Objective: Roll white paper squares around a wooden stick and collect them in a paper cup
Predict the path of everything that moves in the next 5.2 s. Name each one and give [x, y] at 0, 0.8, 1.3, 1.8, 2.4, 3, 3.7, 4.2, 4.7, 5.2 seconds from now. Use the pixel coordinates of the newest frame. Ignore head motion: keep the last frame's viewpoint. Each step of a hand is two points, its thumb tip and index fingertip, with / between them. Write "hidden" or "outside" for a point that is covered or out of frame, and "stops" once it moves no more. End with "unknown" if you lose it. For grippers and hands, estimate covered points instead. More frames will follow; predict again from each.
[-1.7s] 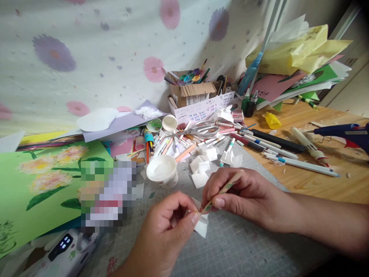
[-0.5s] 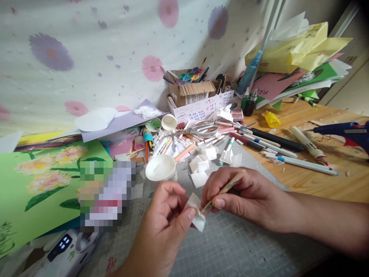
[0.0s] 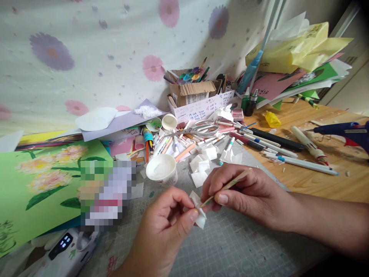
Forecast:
flat wooden stick: [224, 189] [224, 189] [226, 199] [225, 200] [224, 196] [223, 196] [220, 179] [209, 135] [191, 151] [181, 148]
stack of white paper squares: [198, 212] [198, 212] [199, 216] [199, 217] [198, 213] [198, 213] [196, 204] [194, 199] [192, 195] [190, 191]
thin white paper square: hidden hidden hidden hidden hidden hidden hidden [180, 152] [168, 170] [176, 175]
left hand: [197, 210]/[192, 215] [197, 208]/[193, 216] [196, 206]/[194, 220] [195, 211]/[195, 218] [195, 209]/[195, 219] [196, 210]/[192, 221] [193, 206]/[192, 215] [189, 199]/[186, 209] [190, 195]/[185, 205] [187, 193]/[185, 203]
right hand: [215, 199]/[217, 201] [214, 198]/[216, 201] [213, 211]/[214, 214] [212, 215]/[211, 217] [212, 207]/[211, 212] [210, 208]/[211, 212] [212, 183]/[212, 186] [197, 134]/[198, 138] [179, 154]/[180, 158] [173, 150]/[175, 152]

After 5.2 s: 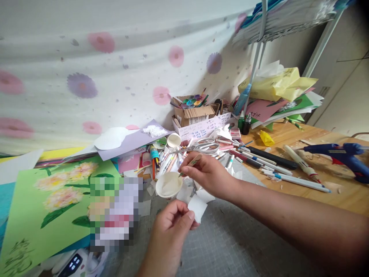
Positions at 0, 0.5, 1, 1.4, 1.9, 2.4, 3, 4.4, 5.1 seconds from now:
flat wooden stick: [189, 167] [196, 174] [192, 161] [221, 200] [220, 200] [220, 202] [220, 201] [221, 203] [233, 166]
stack of white paper squares: [197, 208] [200, 210] [200, 210] [200, 211] [203, 215] [202, 216] [202, 215] [202, 215] [188, 205]
thin white paper square: [184, 192] [188, 196] [170, 185] stops
left hand: [195, 210]/[193, 219] [199, 216]/[195, 227] [197, 212]/[195, 222] [198, 213]/[198, 221] [199, 215]/[200, 223] [198, 214]/[200, 222] [199, 214]/[202, 222] [200, 218]/[201, 221] [178, 207]/[179, 212]
right hand: [182, 169]/[183, 171] [187, 176]/[190, 181] [184, 167]/[187, 169] [212, 208]/[211, 210] [209, 209]/[210, 213] [209, 210]/[208, 214] [209, 209]/[209, 215] [208, 211]/[209, 215] [223, 167]/[224, 171]

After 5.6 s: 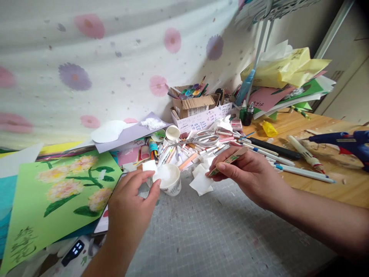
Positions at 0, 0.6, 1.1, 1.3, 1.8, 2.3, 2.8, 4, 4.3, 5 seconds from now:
flat wooden stick: [227, 162] [217, 191] [219, 194] [219, 195] [220, 197] [221, 198] [221, 197] [222, 199] [223, 199] [226, 194]
stack of white paper squares: [149, 168] [196, 217] [204, 228] [204, 229] [206, 233] [207, 234] [208, 237] [210, 239] [210, 239] [200, 220]
left hand: [154, 178]/[153, 174] [194, 210]/[198, 221] [198, 219]/[202, 222] [198, 220]/[201, 225] [201, 224]/[202, 233] [201, 225]/[203, 234] [202, 226]/[204, 234] [203, 229]/[206, 235] [205, 230]/[207, 239] [205, 217]/[198, 226]
right hand: [215, 165]/[216, 170] [208, 199]/[209, 204] [210, 205]/[210, 205] [209, 205]/[211, 208] [210, 209]/[213, 213] [210, 208]/[215, 212] [210, 209]/[214, 211] [212, 211]/[217, 214] [211, 213]/[216, 219] [213, 205]/[214, 210]

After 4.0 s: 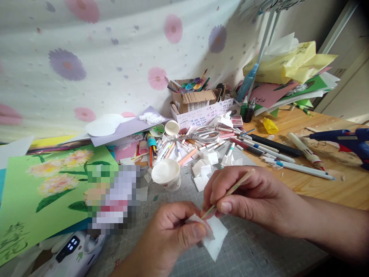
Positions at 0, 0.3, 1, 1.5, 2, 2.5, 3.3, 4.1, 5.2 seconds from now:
flat wooden stick: [227, 195] [228, 195] [230, 189] [219, 190] [212, 179] [198, 144] [196, 151] [232, 196] [225, 200]
stack of white paper squares: [213, 235] [213, 235] [202, 216] [202, 216] [191, 205] [150, 185] [163, 181] [201, 212] [199, 218]
thin white paper square: hidden hidden hidden hidden hidden [153, 170] [167, 168] stops
left hand: [205, 226]/[208, 231] [207, 227]/[208, 235] [207, 213]/[198, 222] [197, 208]/[200, 217] [187, 199]/[186, 212] [149, 177]/[147, 189] [159, 181]/[166, 180] [198, 206]/[201, 200] [198, 208]/[198, 209]
right hand: [216, 206]/[222, 210] [215, 209]/[221, 215] [217, 201]/[218, 206] [206, 201]/[205, 205] [200, 187]/[202, 190] [185, 146]/[189, 151] [191, 153]/[191, 157] [220, 211]/[217, 210] [212, 212]/[210, 213]

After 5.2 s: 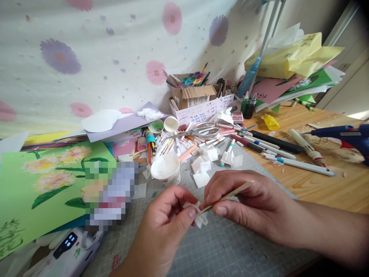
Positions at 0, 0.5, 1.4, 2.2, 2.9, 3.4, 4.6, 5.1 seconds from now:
stack of white paper squares: [198, 215] [200, 218] [199, 216] [198, 216] [196, 209] [197, 206] stops
left hand: [197, 204]/[197, 206] [198, 206]/[198, 212] [196, 205]/[198, 211] [196, 206]/[196, 207] [201, 212]/[196, 206] [203, 210]/[195, 201] stops
right hand: [212, 209]/[210, 210] [214, 204]/[215, 207] [216, 208]/[215, 214] [215, 211]/[214, 217] [215, 209]/[215, 212] [215, 205]/[215, 211] [216, 205]/[217, 213] [215, 213]/[216, 219]

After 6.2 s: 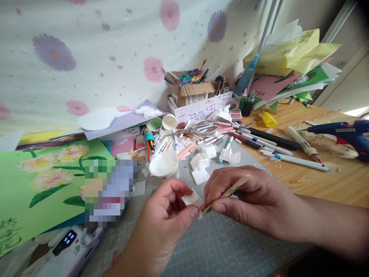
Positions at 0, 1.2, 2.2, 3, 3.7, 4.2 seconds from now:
flat wooden stick: [225, 195] [205, 140] [224, 179] [219, 183] [219, 189] [221, 187]
left hand: [200, 207]/[193, 198] [196, 207]/[191, 199] [195, 199]/[188, 196] [198, 201]/[189, 198] [196, 196]/[189, 196] [198, 197]/[190, 195]
right hand: [212, 205]/[215, 213] [192, 142]/[195, 145] [210, 188]/[213, 193] [206, 193]/[210, 199] [206, 198]/[207, 205] [207, 195]/[207, 200]

